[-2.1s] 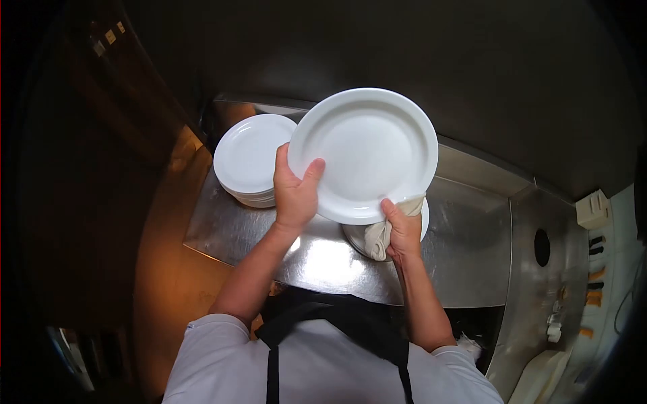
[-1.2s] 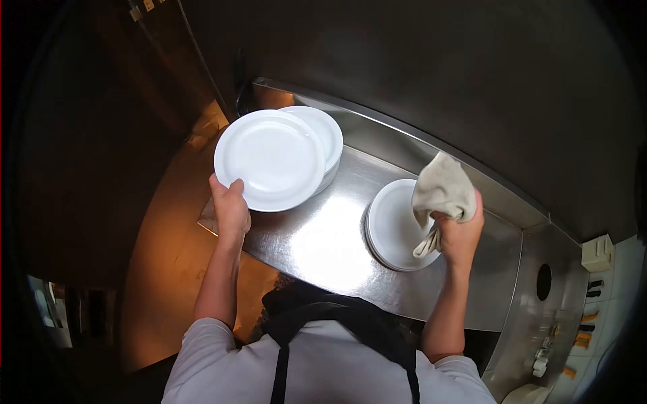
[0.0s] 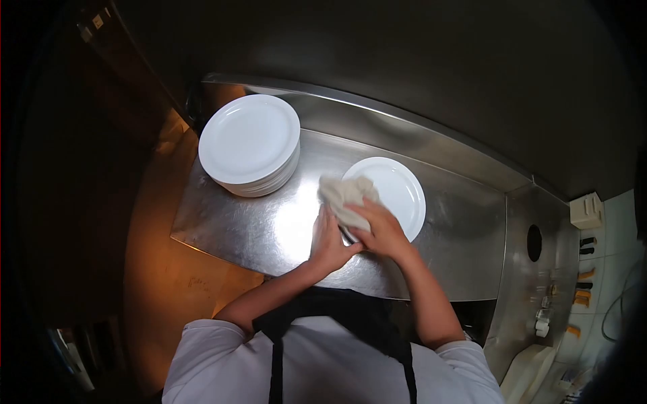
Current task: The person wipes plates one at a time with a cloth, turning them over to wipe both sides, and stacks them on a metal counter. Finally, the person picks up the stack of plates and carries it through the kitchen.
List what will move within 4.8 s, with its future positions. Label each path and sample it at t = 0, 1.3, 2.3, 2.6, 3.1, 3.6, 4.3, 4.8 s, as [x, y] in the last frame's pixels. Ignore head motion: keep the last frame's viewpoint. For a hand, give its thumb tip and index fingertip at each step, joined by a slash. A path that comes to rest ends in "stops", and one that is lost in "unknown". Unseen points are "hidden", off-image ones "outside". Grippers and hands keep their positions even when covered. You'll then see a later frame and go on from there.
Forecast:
beige cloth: [346, 198] [372, 234] [406, 193] [412, 183] [427, 150] [372, 140] [401, 205] [399, 236]
white round plate: [389, 197] [389, 197] [389, 197] [387, 196] [410, 235] [356, 231] [368, 202] [409, 151]
left hand: [367, 246]/[331, 202] [366, 244]/[360, 221] [358, 211]/[333, 178] [367, 173]/[353, 155] [392, 171]/[387, 168] [367, 188]/[373, 193] [346, 134]/[337, 149] [370, 162]/[333, 125]
right hand: [354, 231]/[349, 206] [379, 228]/[382, 211] [410, 221]/[413, 197] [412, 208]/[423, 186] [436, 182]/[442, 150] [370, 175]/[377, 136] [377, 242]/[373, 210] [422, 191]/[425, 173]

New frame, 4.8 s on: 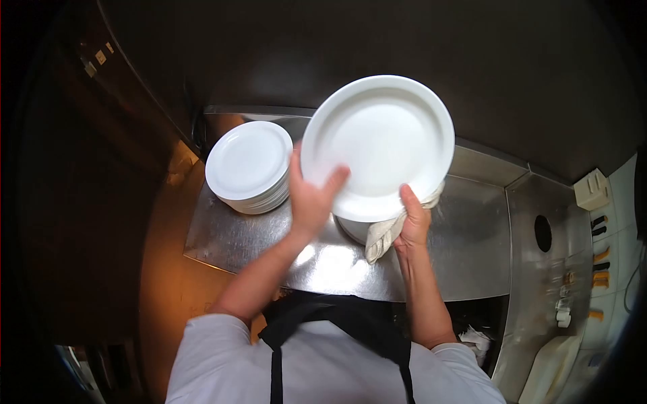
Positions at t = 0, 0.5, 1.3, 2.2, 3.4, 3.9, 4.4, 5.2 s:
beige cloth: [387, 232] [410, 191] [405, 199] [419, 189] [393, 182] [363, 174] [341, 181] [420, 186]
white round plate: [377, 148] [342, 221] [229, 182] [251, 156] stops
left hand: [344, 162]/[310, 136] [318, 209]/[314, 186] [207, 206]/[199, 193] [354, 238]/[324, 207] [357, 231]/[332, 195] [370, 235]/[333, 202] [361, 233]/[343, 204] [363, 171]/[349, 170]
right hand: [401, 187]/[405, 172] [383, 215]/[380, 174] [417, 193]/[415, 175] [462, 186]/[448, 167] [415, 171]/[417, 161] [359, 206]/[353, 181] [360, 209]/[347, 187] [415, 195]/[423, 175]

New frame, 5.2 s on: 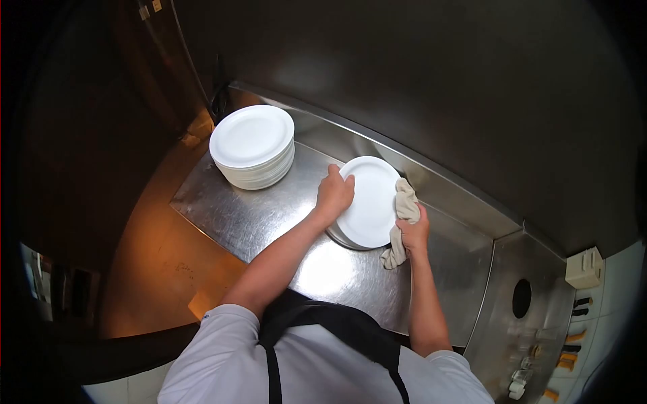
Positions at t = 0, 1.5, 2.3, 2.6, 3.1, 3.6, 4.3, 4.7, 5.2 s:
beige cloth: [404, 212] [353, 166] [352, 240] [377, 235] [308, 204] [401, 207] [401, 204] [344, 179] [368, 207]
white round plate: [368, 202] [345, 239] [361, 168] [340, 200] [331, 243] [231, 156] [251, 135] stops
left hand: [349, 179]/[338, 174] [347, 190]/[359, 195] [333, 169]/[317, 155] [318, 183]/[311, 169] [335, 220]/[338, 197] [209, 169]/[202, 161] [243, 159]/[211, 155] [345, 238]/[325, 216] [339, 236]/[313, 210]
right hand: [397, 219]/[411, 202] [362, 199]/[363, 170] [366, 204]/[370, 194] [364, 215]/[384, 189] [331, 208]/[336, 173] [404, 202]/[421, 184] [412, 194]/[428, 178] [338, 198]/[347, 170] [379, 226]/[375, 203]

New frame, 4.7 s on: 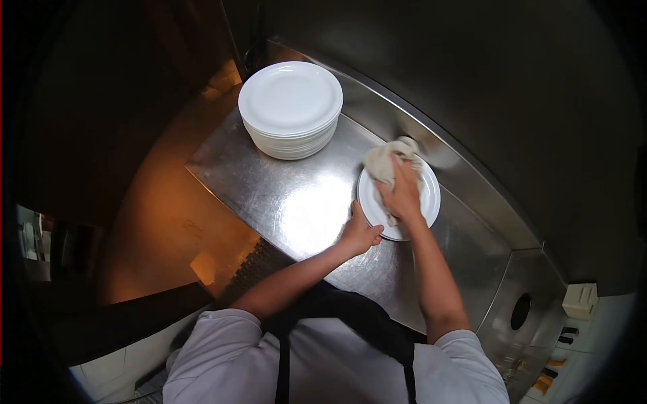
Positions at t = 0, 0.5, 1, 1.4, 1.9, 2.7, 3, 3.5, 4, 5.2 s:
beige cloth: [389, 165] [408, 198] [361, 181] [401, 179] [402, 211] [462, 206] [469, 227] [423, 169] [434, 144] [373, 252]
white round plate: [398, 198] [398, 198] [398, 198] [398, 198] [398, 198] [419, 190] [404, 252] [381, 240] [392, 232] [342, 195]
left hand: [380, 228]/[361, 200] [374, 225]/[349, 191] [371, 224]/[361, 184] [372, 222]/[349, 189] [366, 212]/[351, 185] [394, 154]/[379, 151] [417, 159]/[419, 163] [416, 192]/[420, 196] [417, 196]/[422, 198] [345, 107]/[380, 136]
right hand: [380, 184]/[393, 155] [416, 220]/[416, 195] [382, 176]/[377, 163] [403, 199]/[421, 177] [398, 235]/[400, 213] [454, 214]/[473, 200] [466, 236]/[498, 193] [411, 220]/[447, 171] [431, 179]/[447, 147] [347, 287]/[354, 279]

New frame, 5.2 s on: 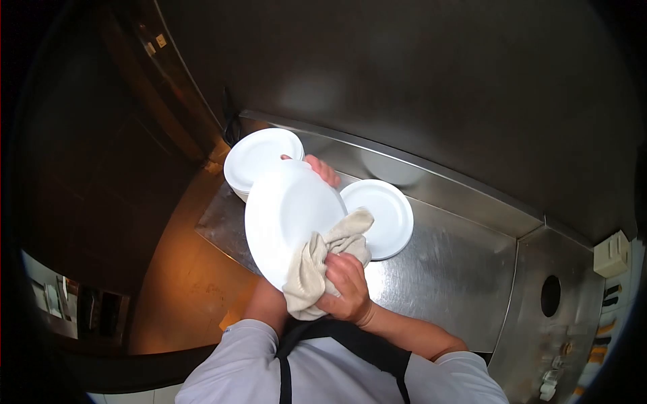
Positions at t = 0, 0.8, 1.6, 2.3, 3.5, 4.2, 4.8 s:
beige cloth: [320, 263] [399, 237] [384, 158] [401, 215] [375, 193] [361, 187] [395, 217]
white round plate: [295, 224] [371, 168] [354, 242] [245, 171] [259, 157] stops
left hand: [285, 157]/[314, 172] [338, 181]/[321, 172] [341, 222]/[333, 203] [232, 191]/[223, 184] [348, 247]/[331, 220] [347, 252]/[326, 221] [340, 213]/[335, 202]
right hand: [305, 294]/[306, 285] [393, 219]/[406, 204] [376, 196]/[385, 157] [408, 206]/[411, 192] [368, 208]/[372, 189] [350, 202]/[359, 184] [379, 233]/[405, 216]

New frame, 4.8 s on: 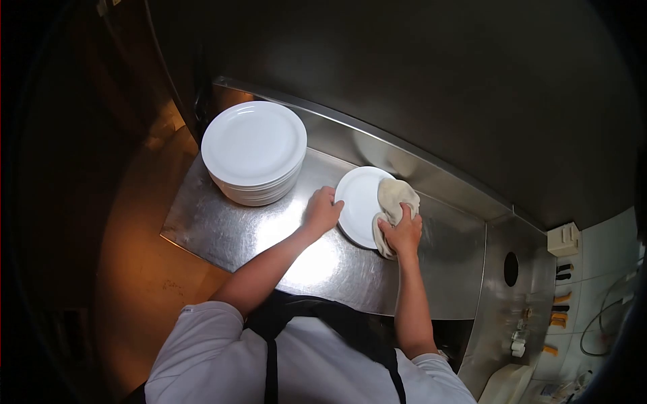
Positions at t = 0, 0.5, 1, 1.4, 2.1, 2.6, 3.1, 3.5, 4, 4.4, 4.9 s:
beige cloth: [396, 206] [416, 213] [405, 173] [373, 162] [350, 193] [374, 166] [437, 223] [396, 239] [430, 185] [434, 224] [418, 230]
white round plate: [369, 206] [381, 202] [367, 232] [343, 231] [313, 208] [337, 242] [408, 180] [399, 185] [381, 247] [249, 157] [228, 151]
left hand: [339, 203]/[332, 191] [357, 182]/[349, 176] [386, 200]/[386, 212] [366, 201]/[374, 213] [346, 189]/[366, 199] [358, 194]/[364, 207] [404, 128]/[387, 111] [374, 178]/[364, 155] [377, 219]/[384, 192] [203, 167]/[203, 153] [202, 175]/[191, 157]
right hand: [382, 223]/[404, 206] [411, 224]/[425, 203] [399, 196]/[403, 178] [367, 200]/[385, 163] [344, 228]/[369, 187] [378, 197]/[397, 159] [425, 214]/[436, 201] [404, 219]/[411, 207] [412, 211]/[425, 176] [462, 216]/[448, 202] [461, 221]/[426, 200]

